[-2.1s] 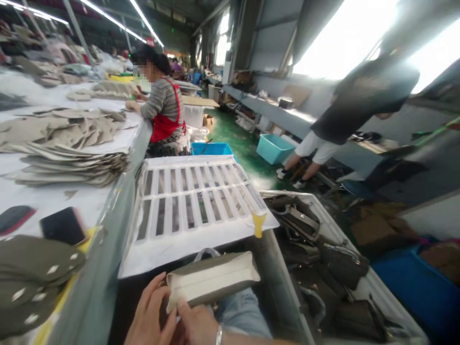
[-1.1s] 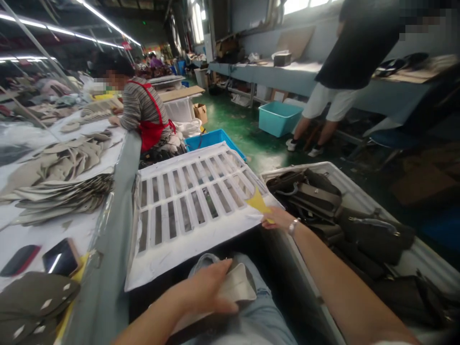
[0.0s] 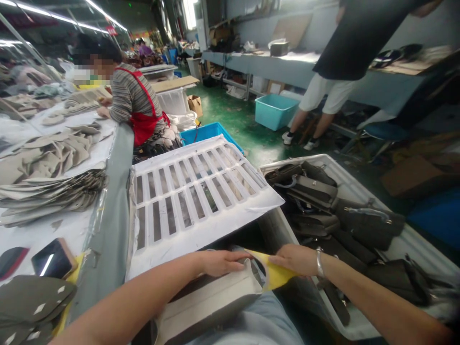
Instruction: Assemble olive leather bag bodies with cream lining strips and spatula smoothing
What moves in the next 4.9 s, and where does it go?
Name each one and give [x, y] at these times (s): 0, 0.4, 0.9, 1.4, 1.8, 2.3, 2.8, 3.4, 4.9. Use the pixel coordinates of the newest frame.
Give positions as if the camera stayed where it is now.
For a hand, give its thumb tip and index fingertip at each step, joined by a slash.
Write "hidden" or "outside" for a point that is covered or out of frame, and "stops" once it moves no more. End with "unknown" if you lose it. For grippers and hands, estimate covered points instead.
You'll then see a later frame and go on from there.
olive bag body with cream lining: [210, 305] [215, 287] [211, 290] [210, 290] [211, 293] [213, 294] [216, 295] [213, 305] [190, 303]
yellow plastic spatula: [273, 271] [260, 250] [250, 252] [252, 254] [254, 255] [255, 256] [260, 263] [282, 289] hidden
left hand: [245, 268]/[253, 258] [242, 272]/[257, 265] [236, 275]/[244, 278] [236, 251]/[250, 270] [241, 254]/[249, 270] [243, 259]/[250, 273] [248, 266]/[256, 270] [249, 266]/[247, 261] [255, 331]/[246, 256]
right hand: [269, 258]/[285, 270] [244, 237]/[255, 244] [236, 244]/[251, 251] [237, 246]/[249, 251] [237, 249]/[249, 254] [240, 253]/[251, 259] [243, 258]/[253, 265] [253, 262]/[268, 273] unknown

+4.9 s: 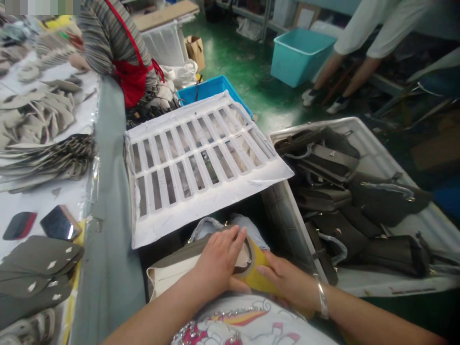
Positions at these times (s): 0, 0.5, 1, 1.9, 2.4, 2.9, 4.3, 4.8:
olive bag body with cream lining: [183, 271] [183, 261] [178, 271] [174, 269] [183, 275] [180, 278] [200, 265] [203, 260]
yellow plastic spatula: hidden [256, 267] [258, 271] [244, 263] [294, 251] hidden [150, 264] [156, 263]
left hand: [247, 298]/[244, 231] [250, 291]/[243, 228] [235, 274]/[247, 230] [232, 275]/[239, 227] [238, 276]/[232, 236] [243, 286]/[237, 245] [132, 283]/[162, 266] unknown

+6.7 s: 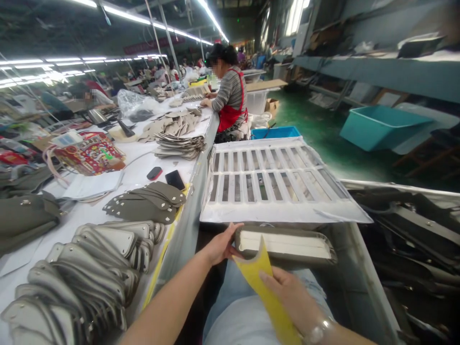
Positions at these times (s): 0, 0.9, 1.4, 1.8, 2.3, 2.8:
olive bag body with cream lining: [284, 246] [291, 225] [305, 212] [305, 211] [310, 236] [270, 243]
yellow plastic spatula: [263, 281] [238, 276] [245, 276] [250, 272] [264, 276] [289, 231]
left hand: [233, 224]/[244, 226] [235, 219]/[247, 222] [244, 219]/[251, 224] [244, 220]/[248, 225] [238, 223]/[246, 229] [236, 238]/[236, 229]
right hand: [257, 272]/[258, 283] [243, 253]/[241, 267] [251, 254]/[246, 269] [255, 249]/[251, 264] [273, 257]/[267, 267] [282, 224]/[279, 229]

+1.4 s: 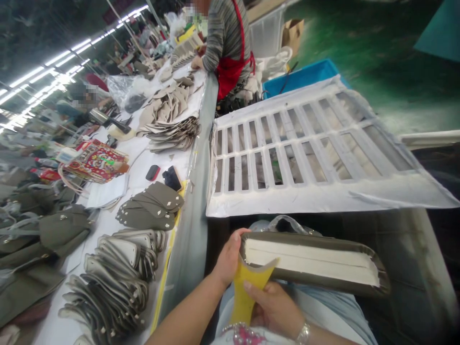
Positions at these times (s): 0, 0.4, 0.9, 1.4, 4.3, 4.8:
olive bag body with cream lining: [313, 263] [314, 262] [304, 265] [273, 258] [286, 236] [286, 236]
yellow plastic spatula: [248, 287] [254, 286] [268, 285] [304, 237] [342, 201] [342, 201]
left hand: [237, 233]/[249, 234] [238, 233]/[247, 234] [230, 240]/[245, 237] [227, 260]/[233, 240] unknown
right hand: [244, 283]/[241, 293] [249, 277]/[247, 290] [267, 299]/[263, 301] [273, 271]/[275, 267] outside [445, 317]/[408, 321]

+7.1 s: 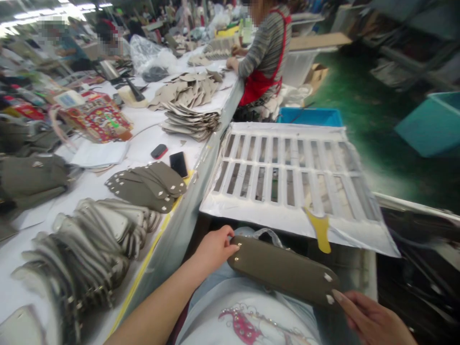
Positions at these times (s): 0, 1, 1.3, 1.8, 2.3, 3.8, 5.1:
olive leather base panel with studs: [284, 271] [275, 271] [275, 270] [274, 266] [273, 270] [276, 271] [275, 266]
left hand: [233, 248]/[230, 241] [326, 309]/[339, 279] [326, 307]/[337, 278] [334, 316]/[346, 289] [329, 312]/[341, 291] [323, 307]/[338, 301] [336, 331]/[342, 288]
right hand: [330, 292]/[336, 309] [345, 301]/[352, 318] [345, 300]/[352, 318] [342, 300]/[355, 317] [343, 296]/[346, 296] [351, 304]/[351, 316] unknown

